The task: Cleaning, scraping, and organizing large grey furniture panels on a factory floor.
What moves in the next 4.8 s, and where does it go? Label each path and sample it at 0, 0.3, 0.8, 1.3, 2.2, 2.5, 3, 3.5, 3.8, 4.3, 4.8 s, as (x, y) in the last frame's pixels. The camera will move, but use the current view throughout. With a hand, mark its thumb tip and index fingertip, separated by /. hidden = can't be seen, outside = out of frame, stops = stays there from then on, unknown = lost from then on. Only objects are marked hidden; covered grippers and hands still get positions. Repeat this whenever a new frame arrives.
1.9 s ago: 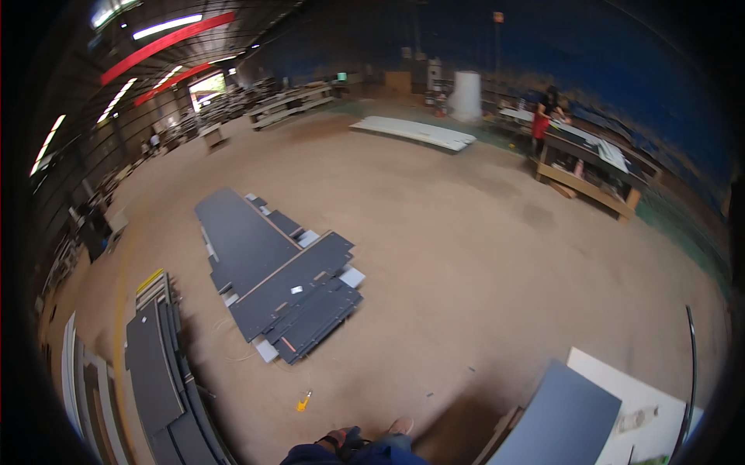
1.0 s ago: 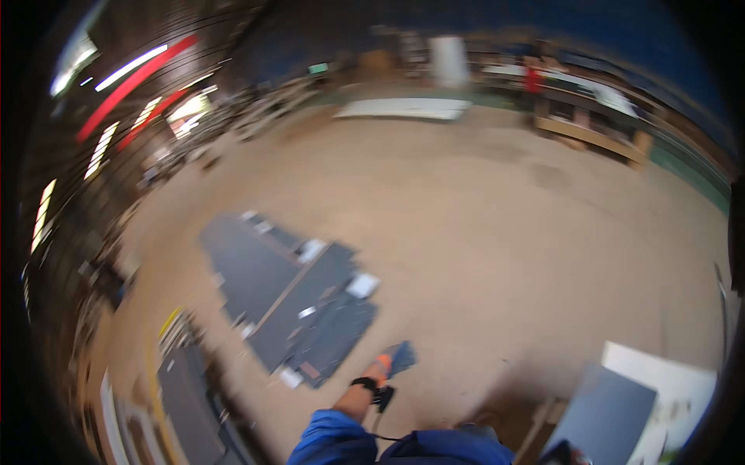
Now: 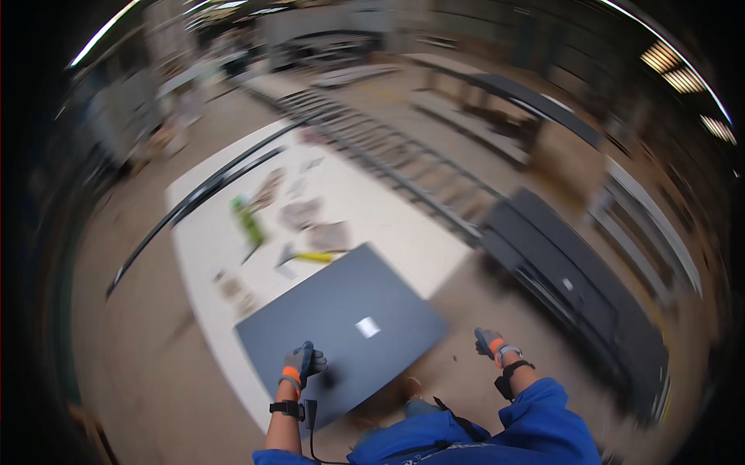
left hand: (311, 343)/(318, 353) (393, 341)/(390, 340) (482, 356)/(473, 357) (522, 333)/(521, 331) (564, 368)/(560, 369) (550, 358)/(546, 357) (608, 331)/(605, 332) (607, 310)/(606, 315) (630, 325)/(624, 327) (606, 318)/(601, 315) (599, 397)/(596, 396)
right hand: (477, 330)/(475, 340) (531, 442)/(527, 444) (514, 458)/(501, 462) (471, 461)/(463, 461) outside outside (617, 406)/(607, 411) (622, 408)/(616, 413) (640, 408)/(636, 408) (572, 416)/(568, 412) (558, 402)/(549, 399)

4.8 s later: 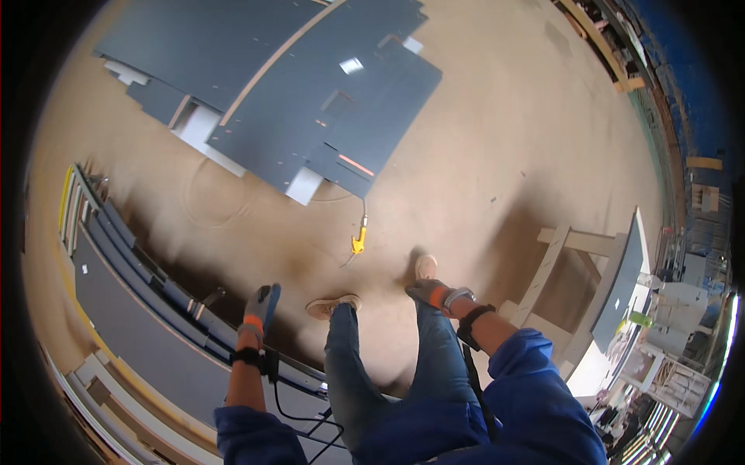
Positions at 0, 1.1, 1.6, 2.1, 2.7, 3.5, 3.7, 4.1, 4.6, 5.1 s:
yellow air blow gun: (359, 241) (384, 271) (429, 316) (471, 391) (251, 464) (67, 271) (79, 263) (207, 351) (169, 402) (165, 363)
left hand: (275, 290)/(272, 290) (380, 277)/(376, 274) (433, 329)/(424, 293) (439, 405)/(431, 412) outside (254, 435)/(260, 431) (257, 432)/(267, 428) (279, 422)/(289, 417) (290, 414)/(298, 405) (297, 396)/(305, 387)
right hand: (408, 287)/(415, 289) (446, 277)/(449, 257) (442, 332)/(420, 313) (458, 414)/(429, 377) outside/(263, 458) (73, 283)/(76, 281) (89, 280)/(92, 272) (203, 358)/(205, 344) (169, 401)/(168, 392) (172, 367)/(170, 358)

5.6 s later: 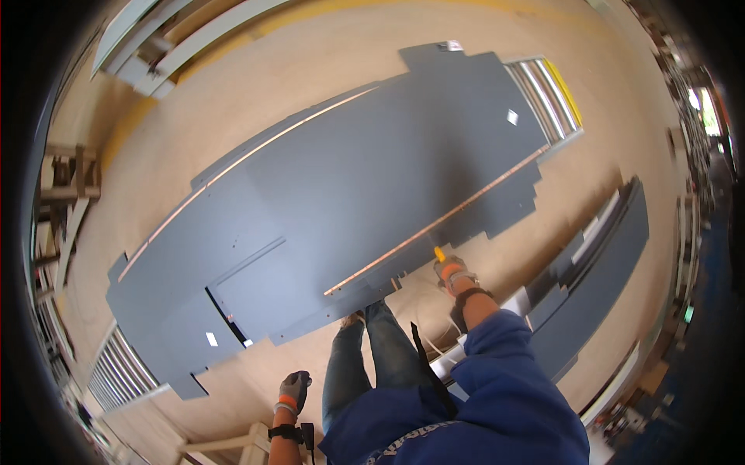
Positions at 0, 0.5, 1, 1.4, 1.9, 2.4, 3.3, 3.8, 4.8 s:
yellow air blow gun: (440, 255) (490, 265) (537, 200) (545, 163) (538, 148) (507, 151) (483, 271) (492, 243) (481, 355)
left hand: (303, 373)/(307, 376) (275, 345)/(277, 351) (314, 316)/(317, 325) (445, 249)/(435, 256) (395, 288)/(393, 297) (416, 276)/(414, 283) (375, 326)/(338, 324) (377, 321)/(362, 326) (412, 249)/(414, 237)
right hand: (435, 267)/(442, 271) (496, 271)/(498, 280) (529, 203)/(528, 210) (545, 167)/(545, 174) (539, 154)/(537, 160) (513, 155)/(515, 156) (477, 281)/(477, 278) (486, 253)/(485, 252) (471, 358)/(468, 357)

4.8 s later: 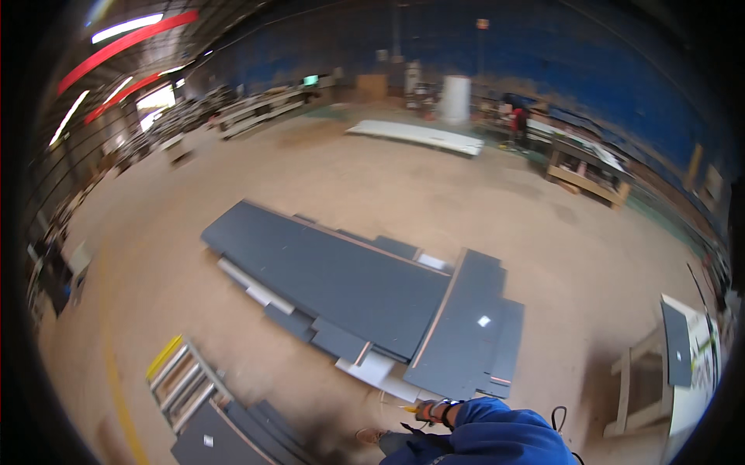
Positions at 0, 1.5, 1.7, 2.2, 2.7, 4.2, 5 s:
yellow air blow gun: (411, 409) (315, 409) (284, 418) (230, 399) (218, 396) (184, 384) (216, 428)
large grey panel with a groove and white label: (215, 448) (215, 448) (215, 448) (215, 448) outside (177, 462) outside
right hand: (416, 421)/(419, 419) (318, 417)/(325, 418) (289, 428)/(292, 426) (233, 405)/(237, 407) (221, 403)/(223, 404) (187, 396)/(188, 398) (218, 438)/(227, 440)

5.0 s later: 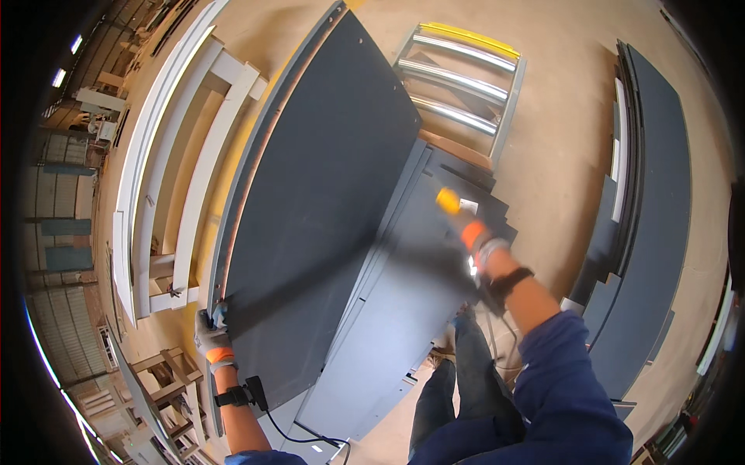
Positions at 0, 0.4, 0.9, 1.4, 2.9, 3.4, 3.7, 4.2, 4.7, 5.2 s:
yellow air blow gun: (449, 201) (467, 178) (394, 299) (428, 258) (470, 210) (508, 206) (523, 332) (472, 410) outside outside
large grey panel with a groove and white label: (309, 209) (310, 213) (303, 214) (309, 219) (300, 212) (303, 217) (319, 205) (404, 106) (408, 94) (411, 83)
left hand: (219, 308)/(210, 312) (216, 311)/(209, 318) (212, 311)/(204, 316) (209, 313)/(202, 314) (204, 324)/(195, 317) (214, 319)/(202, 314) (231, 324)/(226, 315) (507, 392)/(506, 374) (530, 420)/(536, 405) (516, 419)/(527, 406)
right hand: (435, 213)/(436, 223) (452, 190)/(462, 191) (400, 270)/(415, 264) (431, 246)/(444, 238) (455, 226)/(465, 231) (508, 218)/(510, 219) (525, 344)/(528, 347) (485, 443)/(482, 443) outside outside

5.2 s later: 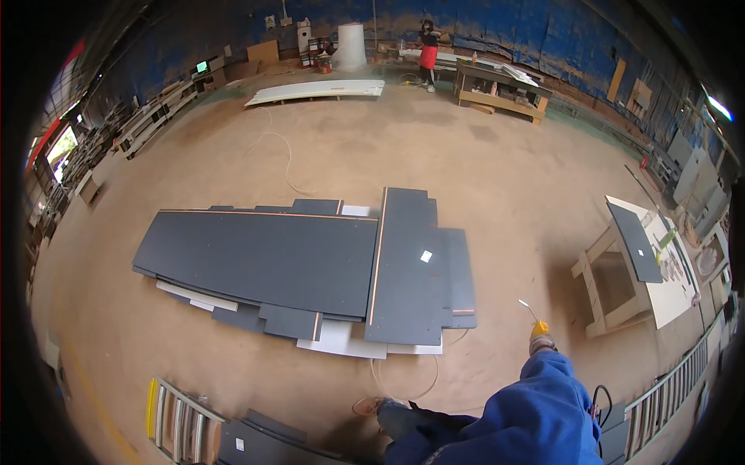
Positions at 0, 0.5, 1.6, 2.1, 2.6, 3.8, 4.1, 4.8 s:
yellow air blow gun: (540, 329) (456, 364) (456, 364) hidden hidden hidden hidden hidden
large grey panel with a groove and white label: outside outside (319, 455) outside outside hidden hidden hidden
left hand: (292, 437)/(283, 429) (288, 456)/(275, 449) (393, 441)/(399, 448) outside (555, 464)/outside (638, 244)/(631, 252) (626, 200)/(619, 205) (655, 229)/(650, 225)
right hand: (531, 340)/(535, 339) (403, 300)/(406, 295) (325, 424)/(329, 421) outside/(368, 461) outside (652, 250)/(643, 241) (653, 216)/(644, 204) (657, 255)/(657, 255)

